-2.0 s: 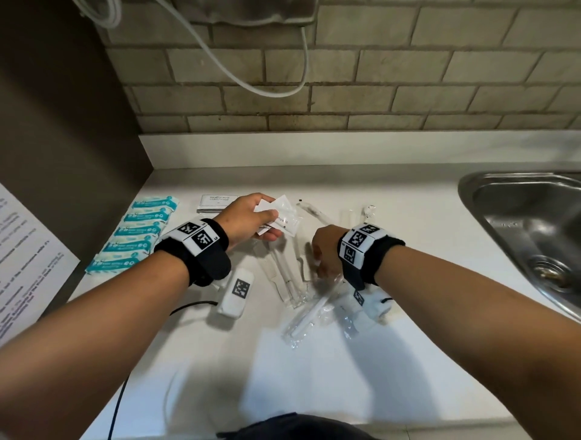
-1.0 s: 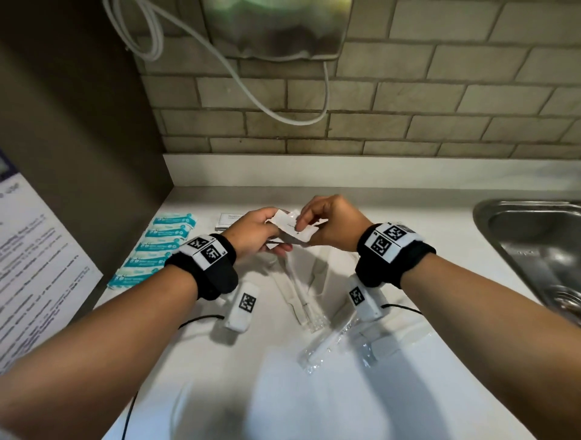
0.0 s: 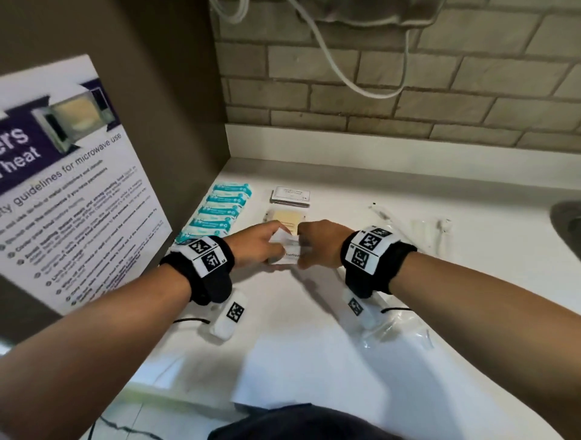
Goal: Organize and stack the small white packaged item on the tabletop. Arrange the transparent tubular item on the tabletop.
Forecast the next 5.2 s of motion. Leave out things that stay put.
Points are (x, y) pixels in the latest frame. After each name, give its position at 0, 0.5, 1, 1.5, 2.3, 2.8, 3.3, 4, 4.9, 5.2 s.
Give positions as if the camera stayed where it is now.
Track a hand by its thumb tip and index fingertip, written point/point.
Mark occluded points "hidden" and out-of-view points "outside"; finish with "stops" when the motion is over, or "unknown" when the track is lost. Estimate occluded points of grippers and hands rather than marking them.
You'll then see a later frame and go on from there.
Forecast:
stack of small white packets: (287, 247) (286, 269) (287, 265) (287, 263) (276, 251) (277, 251) (278, 245) (282, 243) (272, 245) (272, 245)
toothbrush in clear wrapper: (392, 223) (392, 223) (392, 223) (392, 223) (392, 223) (392, 223) (392, 223) (392, 223) (407, 227) (443, 197)
toothbrush in clear wrapper: (359, 273) (359, 273) (359, 273) (359, 273) (359, 273) (359, 273) (359, 273) (359, 273) (359, 273) (410, 227)
left hand: (282, 251)/(293, 238) (275, 268)/(279, 259) (267, 261)/(277, 252) (269, 256)/(273, 252) (264, 235)/(266, 243) (265, 260)/(273, 239) (264, 254)/(273, 232) (271, 251)/(273, 227) (372, 251)/(358, 231) (409, 237)/(392, 234)
right hand: (299, 265)/(303, 246) (293, 275)/(291, 255) (302, 265)/(300, 256) (305, 263)/(305, 258) (296, 251)/(295, 253) (286, 264)/(289, 247) (287, 258)/(291, 247) (288, 253)/(293, 231) (410, 239)/(413, 219) (441, 212)/(442, 215)

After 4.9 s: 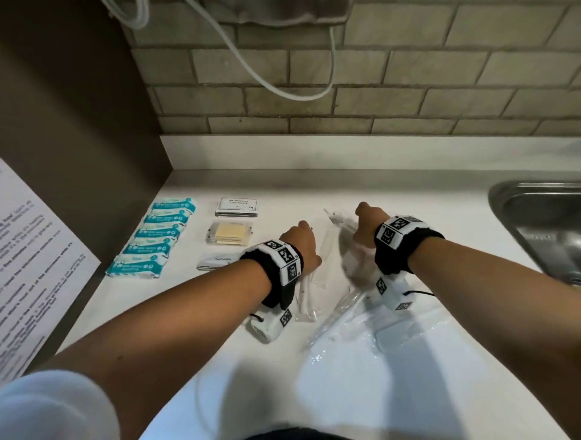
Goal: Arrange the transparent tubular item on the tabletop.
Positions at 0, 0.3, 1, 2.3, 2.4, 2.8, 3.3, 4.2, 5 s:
toothbrush in clear wrapper: (352, 227) (379, 195) (450, 216) (305, 229) (310, 228) (344, 225) (351, 246) (299, 209) (335, 205)
toothbrush in clear wrapper: (307, 286) (344, 231) (420, 276) hidden hidden hidden hidden hidden hidden
toothbrush in clear wrapper: hidden hidden hidden (387, 217) (389, 210) (365, 222) (361, 244) (313, 208) (346, 206)
comb in clear wrapper: hidden hidden (328, 296) (328, 296) (328, 296) (328, 296) (328, 296) (328, 296) (382, 252)
comb in clear wrapper: hidden hidden (362, 260) (362, 260) (362, 260) hidden hidden (336, 239) (405, 225)
comb in clear wrapper: hidden hidden (380, 244) (380, 244) (380, 244) hidden hidden (357, 232) (417, 222)
comb in clear wrapper: hidden hidden hidden (357, 285) (357, 285) hidden hidden (373, 240) (408, 234)
left hand: (318, 257)/(304, 237) (349, 241)/(335, 238) (418, 301)/(397, 277) (318, 211)/(315, 214) (326, 208)/(321, 207) (363, 201)/(366, 197) (378, 230)/(375, 229) (320, 188)/(318, 182) (354, 189)/(347, 186)
right hand: (357, 239)/(360, 217) (381, 209)/(383, 211) (444, 228)/(468, 236) (388, 236)/(389, 231) (386, 216)/(390, 215) (361, 215)/(369, 217) (373, 263)/(383, 226) (299, 277)/(330, 235) (382, 256)/(401, 229)

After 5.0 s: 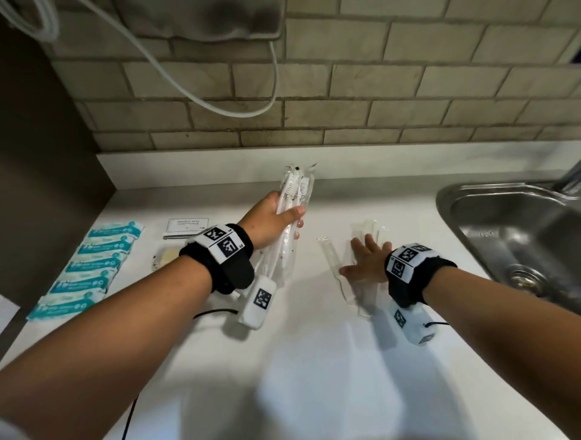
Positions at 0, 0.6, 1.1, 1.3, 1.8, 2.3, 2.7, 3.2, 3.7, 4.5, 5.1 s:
toothbrush in clear wrapper: (284, 224) (281, 265) (255, 268) (252, 278) (241, 247) (241, 247) (241, 247) hidden hidden (218, 260) (214, 260)
toothbrush in clear wrapper: hidden hidden (273, 289) (273, 289) (276, 304) (277, 309) (275, 310) (248, 284) (235, 281) (230, 270) (227, 270)
toothbrush in clear wrapper: hidden hidden (286, 284) (286, 284) hidden hidden hidden (270, 288) (266, 251) hidden hidden
toothbrush in clear wrapper: hidden hidden (293, 281) (293, 281) hidden hidden hidden (275, 246) (274, 247) (273, 283) (273, 283)
toothbrush in clear wrapper: (298, 222) (296, 260) (304, 261) (304, 262) (302, 254) (309, 264) (297, 268) (299, 237) stops
comb in clear wrapper: (336, 268) (349, 237) (349, 237) (349, 237) hidden hidden hidden hidden hidden hidden hidden
comb in clear wrapper: (358, 238) hidden hidden hidden hidden hidden hidden hidden (344, 244) stops
comb in clear wrapper: (362, 246) (383, 240) stops
left hand: (302, 206)/(297, 203) (300, 233)/(303, 241) (281, 255)/(260, 262) (273, 263)/(253, 271) (299, 292)/(297, 270) (307, 300)/(295, 270) (301, 300)/(292, 270) (250, 281)/(242, 252) (245, 310)/(236, 274) (233, 298)/(222, 267) (228, 299)/(220, 269)
right hand: (338, 269)/(356, 240) (292, 272)/(300, 261) (302, 274)/(309, 281) (304, 271)/(308, 264) (307, 260)/(305, 256) (312, 268)/(317, 257) (312, 270)/(296, 262) (264, 302)/(258, 268) (260, 302)/(261, 282) (246, 303)/(245, 274) (243, 301)/(243, 274)

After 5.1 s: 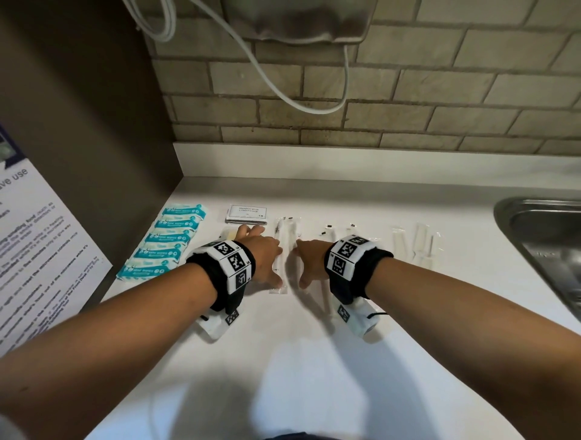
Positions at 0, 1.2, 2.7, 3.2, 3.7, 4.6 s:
toothbrush in clear wrapper: (279, 243) (291, 229) stops
toothbrush in clear wrapper: (289, 254) (298, 228) stops
toothbrush in clear wrapper: hidden (327, 255) (318, 228) (318, 228) (317, 239) (316, 241)
toothbrush in clear wrapper: (328, 272) (335, 266) (330, 256) (335, 250) (331, 255) (331, 255)
toothbrush in clear wrapper: (352, 230) (352, 230) (350, 259) (354, 255) (354, 232) (354, 232)
left hand: (286, 282)/(277, 254) (338, 301)/(321, 271) (349, 283)/(333, 262) (350, 280)/(333, 269) (330, 280)/(319, 245) (326, 284)/(312, 255)
right hand: (301, 285)/(299, 262) (344, 294)/(353, 268) (355, 286)/(353, 246) (357, 284)/(356, 245) (337, 286)/(335, 245) (337, 287)/(340, 257)

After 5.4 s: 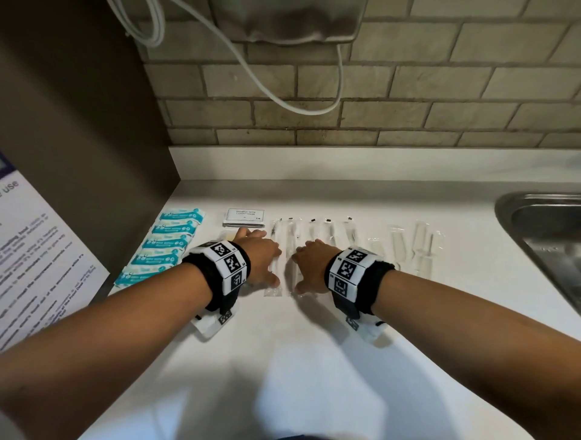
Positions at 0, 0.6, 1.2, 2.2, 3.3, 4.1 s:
toothbrush in clear wrapper: (273, 254) (281, 252) (288, 251) stops
toothbrush in clear wrapper: (290, 254) (298, 252) (305, 249) stops
comb in clear wrapper: (376, 247) (381, 245) (387, 244) hidden (389, 293) hidden
comb in clear wrapper: (399, 244) (399, 244) (399, 244) hidden (410, 283) hidden
comb in clear wrapper: (420, 239) (420, 239) (420, 239) (458, 261) (451, 271) (444, 274)
comb in clear wrapper: (437, 244) (449, 246) (462, 247) (483, 276) (476, 270) hidden
left hand: (282, 282)/(277, 254) (366, 257)/(368, 240) (421, 292)/(403, 293) (466, 282)/(456, 275) (439, 290)/(430, 262) (449, 287)/(445, 275)
right hand: (291, 287)/(297, 263) (396, 261)/(392, 247) (456, 284)/(448, 279) (477, 290)/(481, 281) (467, 284)/(470, 282) (452, 263)/(450, 252)

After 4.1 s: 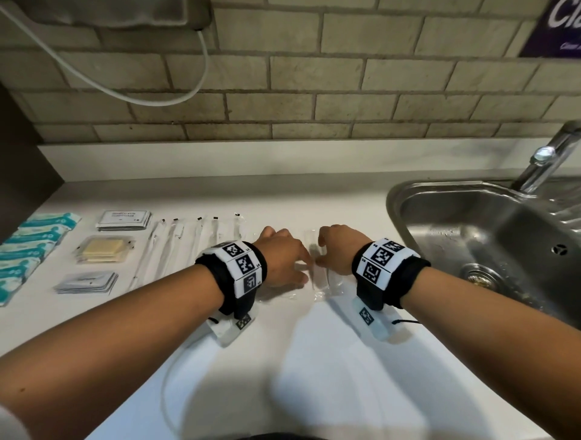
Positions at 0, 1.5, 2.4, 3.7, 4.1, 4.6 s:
comb in clear wrapper: hidden (241, 284) (262, 238) stops
comb in clear wrapper: hidden (262, 262) (282, 233) stops
comb in clear wrapper: (316, 265) (281, 259) (302, 238) (309, 261) (309, 262) (307, 234)
comb in clear wrapper: hidden (308, 237) (322, 265) (327, 255) (326, 256) (332, 264)
comb in clear wrapper: (347, 235) (347, 235) (347, 235) (347, 235) (347, 235) (353, 255)
left hand: (311, 278)/(315, 266) (265, 288)/(240, 275) (327, 282)/(310, 259) (317, 278)/(307, 253) (318, 280)/(306, 255) (337, 279)/(325, 255)
right hand: (317, 254)/(321, 243) (291, 285)/(287, 268) (334, 284)/(333, 272) (332, 283)/(331, 269) (333, 284)/(332, 269) (363, 273)/(356, 266)

